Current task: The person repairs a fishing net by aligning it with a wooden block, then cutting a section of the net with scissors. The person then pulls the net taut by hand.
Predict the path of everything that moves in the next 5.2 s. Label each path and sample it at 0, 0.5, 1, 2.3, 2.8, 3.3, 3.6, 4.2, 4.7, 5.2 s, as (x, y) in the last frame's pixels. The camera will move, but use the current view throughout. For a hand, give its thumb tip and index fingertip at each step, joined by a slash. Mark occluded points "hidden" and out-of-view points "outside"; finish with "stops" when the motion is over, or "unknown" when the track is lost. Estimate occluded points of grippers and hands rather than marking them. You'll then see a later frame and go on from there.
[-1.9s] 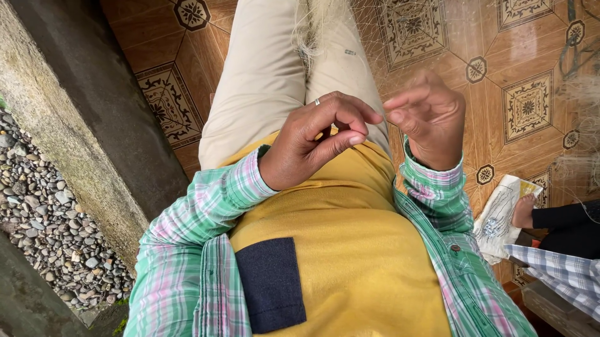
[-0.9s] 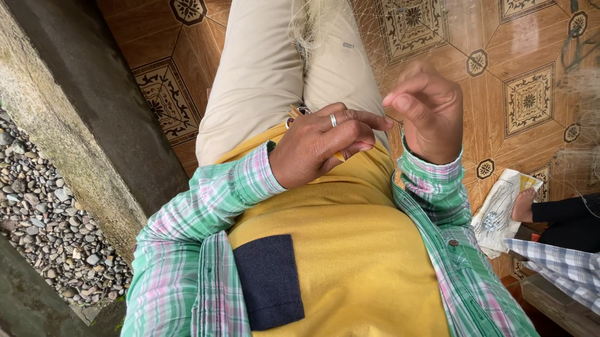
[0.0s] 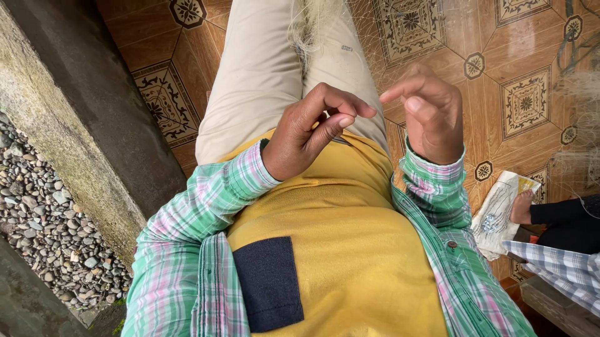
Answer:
yellow netting needle: (314, 128) (316, 127) (328, 138) (339, 65) (340, 66) (336, 71) (327, 94) (309, 136) (313, 136) (314, 135)
translucent fishing net: (384, 52) (383, 53) (385, 53) (376, 39) (373, 40) (376, 41) (378, 43) (378, 42) (374, 38) (380, 37)
left hand: (348, 118)/(351, 116) (348, 118)/(353, 118) (362, 127)/(360, 129) (373, 69)/(367, 75) (373, 71)/(367, 76) (370, 74)/(365, 65) (364, 94)/(358, 66) (351, 143)/(348, 140) (360, 144)/(350, 135) (363, 140)/(349, 133)
right hand: (410, 101)/(387, 95) (384, 110)/(382, 99) (387, 108)/(386, 103) (380, 89)/(382, 85) (377, 91)/(382, 86) (378, 93)/(382, 87) (382, 95)/(386, 87) (389, 91)/(392, 84) (401, 88)/(410, 68) (412, 84)/(415, 75)

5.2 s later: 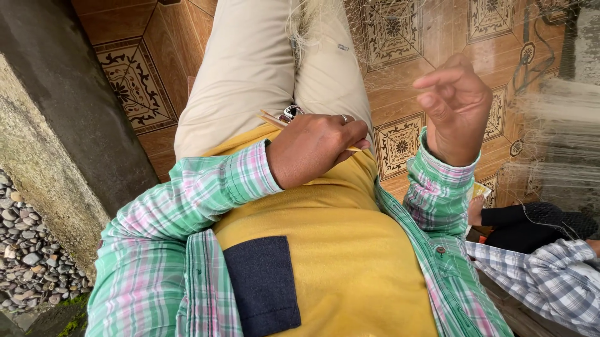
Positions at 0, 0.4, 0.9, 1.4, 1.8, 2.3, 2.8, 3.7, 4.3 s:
yellow netting needle: (314, 136) (313, 133) (329, 121) (340, 79) (351, 76) (357, 76) (355, 75) (419, 96) (443, 163)
translucent fishing net: (394, 42) (399, 39) (403, 41) (408, 41) (412, 39) (416, 41) (423, 38) (422, 35) (414, 39)
left hand: (363, 144)/(350, 136) (363, 146)/(349, 141) (362, 115)/(370, 99) (356, 113)/(348, 64) (353, 81)/(358, 77) (362, 75)/(371, 71) (361, 79)/(371, 69) (418, 94)/(428, 97) (455, 189)/(455, 193)
right hand: (421, 94)/(423, 84) (410, 92)/(412, 86) (416, 91)/(417, 92) (402, 92)/(403, 90) (396, 92)/(399, 91) (390, 96)/(397, 92) (395, 96)/(400, 93) (396, 105)/(397, 96) (401, 93)/(401, 92)

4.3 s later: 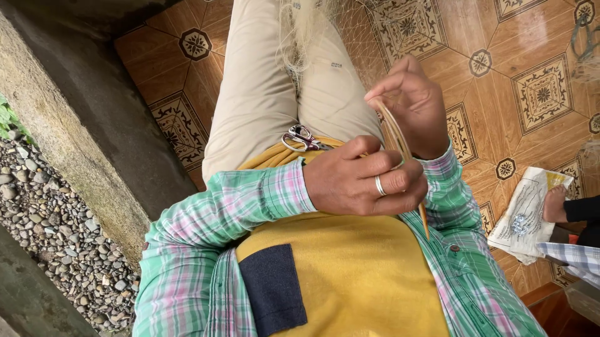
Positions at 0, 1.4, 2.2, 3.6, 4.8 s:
yellow netting needle: (404, 157) (341, 107) (299, 102) (347, 126) (331, 144)
translucent fishing net: (367, 47) (361, 60) (363, 60) (363, 60) (354, 63)
left hand: (418, 181)/(422, 185) (328, 110)/(350, 95) (316, 107)/(321, 94) (344, 124)/(368, 112) (343, 128)/(346, 96)
right hand: (368, 97)/(370, 96) (380, 98)/(381, 97) (370, 111)/(371, 109) (362, 122)/(355, 118) (358, 102)/(359, 100)

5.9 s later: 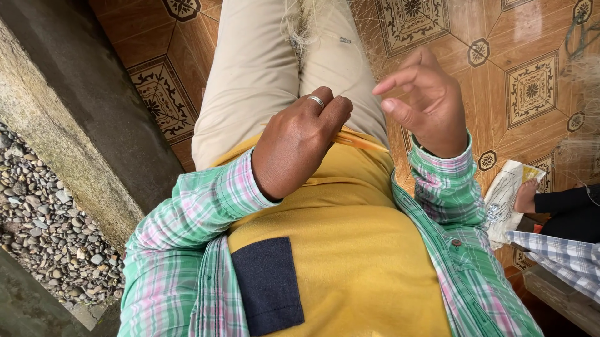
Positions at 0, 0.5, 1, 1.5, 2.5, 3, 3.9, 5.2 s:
yellow netting needle: (333, 135) (329, 143) (331, 146) (322, 139) (325, 96) (359, 102) (378, 163) (296, 46)
translucent fishing net: (379, 43) (380, 42) (383, 39) (386, 40) (392, 31) (394, 29) (392, 32) (395, 36)
left hand: (335, 121)/(333, 119) (330, 128)/(335, 120) (334, 130)/(337, 126) (329, 120)/(342, 120) (359, 90)/(342, 92) (373, 96)/(414, 100) (383, 175)/(405, 167) (274, 43)/(256, 32)
right hand: (381, 99)/(379, 89) (385, 99)/(381, 92) (393, 97)/(390, 89) (392, 81)/(396, 80) (377, 95)/(385, 89) (375, 105)/(383, 100) (406, 76)/(404, 76) (406, 80)/(404, 79)

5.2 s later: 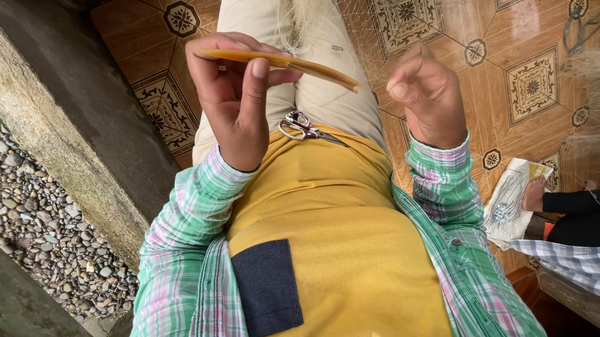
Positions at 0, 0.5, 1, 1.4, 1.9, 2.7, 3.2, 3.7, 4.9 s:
yellow netting needle: (279, 61) (256, 44) (294, 65) (312, 99) (312, 104) (310, 108) (303, 103) (315, 93) (315, 121)
left hand: (258, 59)/(241, 50) (221, 39)/(218, 34) (291, 68)/(298, 57) (324, 96)/(350, 84) (331, 99)/(349, 89) (330, 103)/(352, 92) (341, 99)/(350, 94) (356, 101)/(358, 107) (346, 127)/(350, 96)
right hand: (392, 86)/(391, 85) (398, 88)/(396, 86) (394, 90)/(392, 90) (381, 95)/(383, 96) (376, 97)/(381, 96) (381, 99)/(381, 98) (375, 103)/(376, 99) (366, 107)/(369, 103) (379, 99)/(380, 92)

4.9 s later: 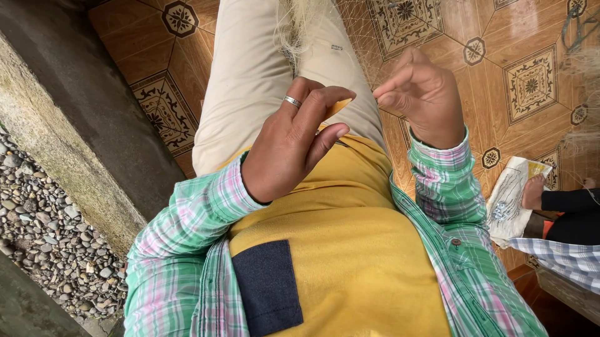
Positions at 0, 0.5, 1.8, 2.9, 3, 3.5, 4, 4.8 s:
yellow netting needle: (314, 120) (300, 133) (330, 183) (320, 170) (320, 170) (317, 168) (313, 161) (301, 153)
translucent fishing net: (373, 45) (373, 45) (369, 47) (369, 46) (368, 46) (369, 45) (371, 43) (344, 16)
left hand: (346, 125)/(349, 94) (346, 127)/(329, 123) (372, 193)/(382, 186) (349, 177)/(359, 172) (348, 176)/(354, 174) (346, 174)/(355, 172) (350, 169)/(348, 168) (342, 155)/(347, 151)
right hand: (378, 97)/(379, 91) (375, 102)/(377, 95) (364, 103)/(368, 94) (381, 85)/(375, 98) (380, 83)/(374, 96) (395, 84)/(376, 98) (385, 85)/(385, 88) (382, 102)/(358, 97)

